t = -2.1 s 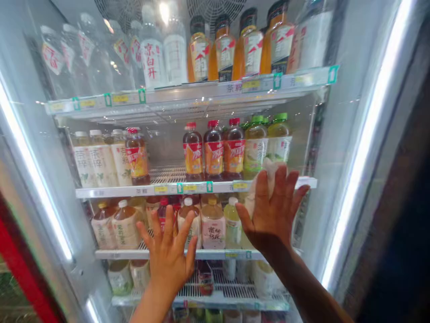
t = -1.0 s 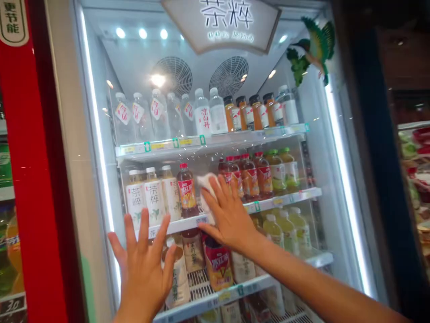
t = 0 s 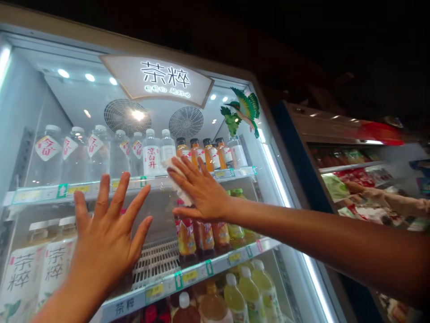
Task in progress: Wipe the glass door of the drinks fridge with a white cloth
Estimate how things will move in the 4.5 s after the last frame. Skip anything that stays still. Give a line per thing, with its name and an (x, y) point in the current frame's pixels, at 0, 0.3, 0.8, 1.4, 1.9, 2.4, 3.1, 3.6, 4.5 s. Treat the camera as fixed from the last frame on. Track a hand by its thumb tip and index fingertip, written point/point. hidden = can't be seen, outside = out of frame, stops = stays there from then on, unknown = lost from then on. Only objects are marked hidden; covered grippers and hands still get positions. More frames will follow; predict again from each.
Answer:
white cloth: (183, 187) (224, 173) (216, 139) (150, 151) (105, 123) (75, 172) (160, 159) (225, 135) (188, 177)
left hand: (145, 215)/(152, 183) (194, 204)/(195, 173) (186, 185)/(188, 160) (120, 162)/(121, 137) (43, 162)/(53, 131) (21, 163)/(36, 130) (144, 159)/(141, 132) (202, 159)/(199, 136) (152, 165)/(152, 136)
right hand: (171, 197)/(167, 158) (212, 181)/(213, 147) (203, 163)/(203, 133) (129, 162)/(131, 122) (69, 150)/(93, 109) (57, 201)/(60, 145) (149, 179)/(141, 135) (211, 157)/(205, 125) (186, 199)/(169, 154)

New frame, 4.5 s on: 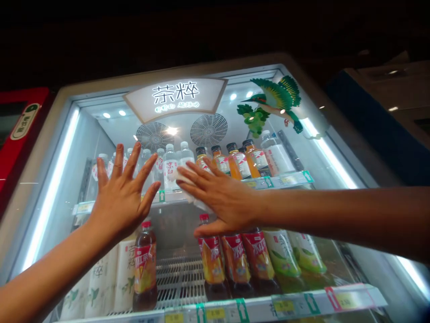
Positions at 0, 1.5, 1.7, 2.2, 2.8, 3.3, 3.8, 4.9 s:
white cloth: (196, 192) (144, 212) (199, 155) (278, 208) (264, 168) (161, 230) (125, 181) (216, 184)
left hand: (156, 181)/(157, 153) (119, 209)/(114, 179) (147, 202)/(148, 171) (233, 193)/(236, 158) (211, 201)/(214, 166) (121, 217)/(122, 184) (67, 236)/(58, 205) (135, 223)/(131, 195)
right hand: (192, 217)/(175, 168) (145, 245)/(132, 199) (186, 189)/(187, 149) (280, 235)/(251, 182) (259, 209)/(244, 159) (169, 272)/(150, 214) (109, 228)/(114, 183) (210, 220)/(201, 176)

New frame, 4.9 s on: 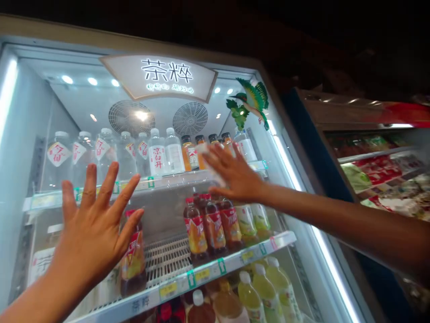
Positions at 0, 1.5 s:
white cloth: (214, 167) (174, 225)
left hand: (136, 209)/(140, 177) (114, 309)/(107, 270)
right hand: (207, 199)/(200, 160) (155, 265)/(168, 220)

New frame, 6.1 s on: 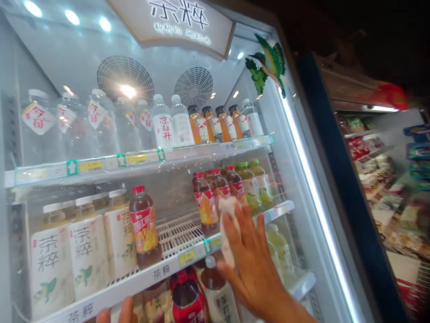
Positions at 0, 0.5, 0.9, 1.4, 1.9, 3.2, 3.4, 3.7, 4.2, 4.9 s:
white cloth: (229, 224) (300, 210) (313, 189) (309, 236) (228, 197) (147, 209) (176, 200) (245, 245) (304, 181) (282, 257)
right hand: (220, 267)/(225, 231) (295, 247)/(300, 210) (308, 224)/(315, 191) (301, 258)/(300, 211) (238, 259)/(221, 205) (138, 287)/(132, 205) (167, 283)/(161, 206) (245, 294)/(227, 226) (297, 220)/(305, 185) (276, 294)/(278, 249)

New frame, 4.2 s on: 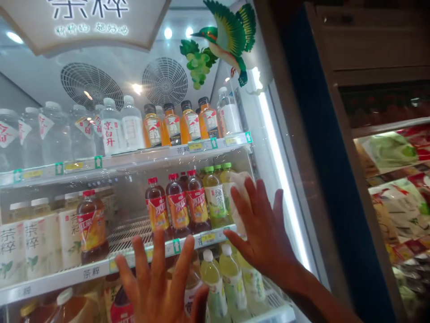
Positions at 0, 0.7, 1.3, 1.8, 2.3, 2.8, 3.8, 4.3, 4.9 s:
white cloth: (241, 198) (185, 283) (84, 279) outside (156, 300) (237, 258) (120, 232) (15, 141) outside
left hand: (195, 272)/(194, 244) outside/(123, 311) outside outside outside outside (76, 255)/(72, 221) (3, 212)/outside outside
right hand: (222, 244)/(233, 205) (169, 319)/(169, 277) outside/(58, 292) outside outside/(133, 319) (216, 317)/(225, 278) (131, 272)/(100, 231) (20, 204)/outside outside

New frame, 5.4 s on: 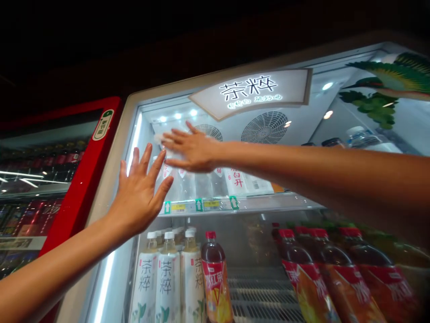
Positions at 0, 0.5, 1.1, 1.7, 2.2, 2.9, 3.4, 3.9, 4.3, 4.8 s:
white cloth: (171, 148) (254, 118) (316, 142) (298, 158) (229, 192) (172, 210) (283, 174) outside outside (370, 159)
left hand: (171, 177)/(166, 150) (250, 153)/(235, 127) (311, 140)/(280, 119) (262, 165)/(238, 142) (197, 195)/(194, 164) (150, 225)/(150, 189) (219, 227)/(223, 186) (377, 218)/(381, 166) (391, 212)/(371, 163) (294, 217)/(294, 171)
right hand: (166, 157)/(162, 138) (248, 139)/(239, 113) (321, 153)/(286, 116) (312, 201)/(268, 146) (240, 237)/(213, 176) (172, 252)/(161, 193) (276, 240)/(257, 176) outside/(406, 167) outside/(429, 143) (352, 223)/(330, 158)

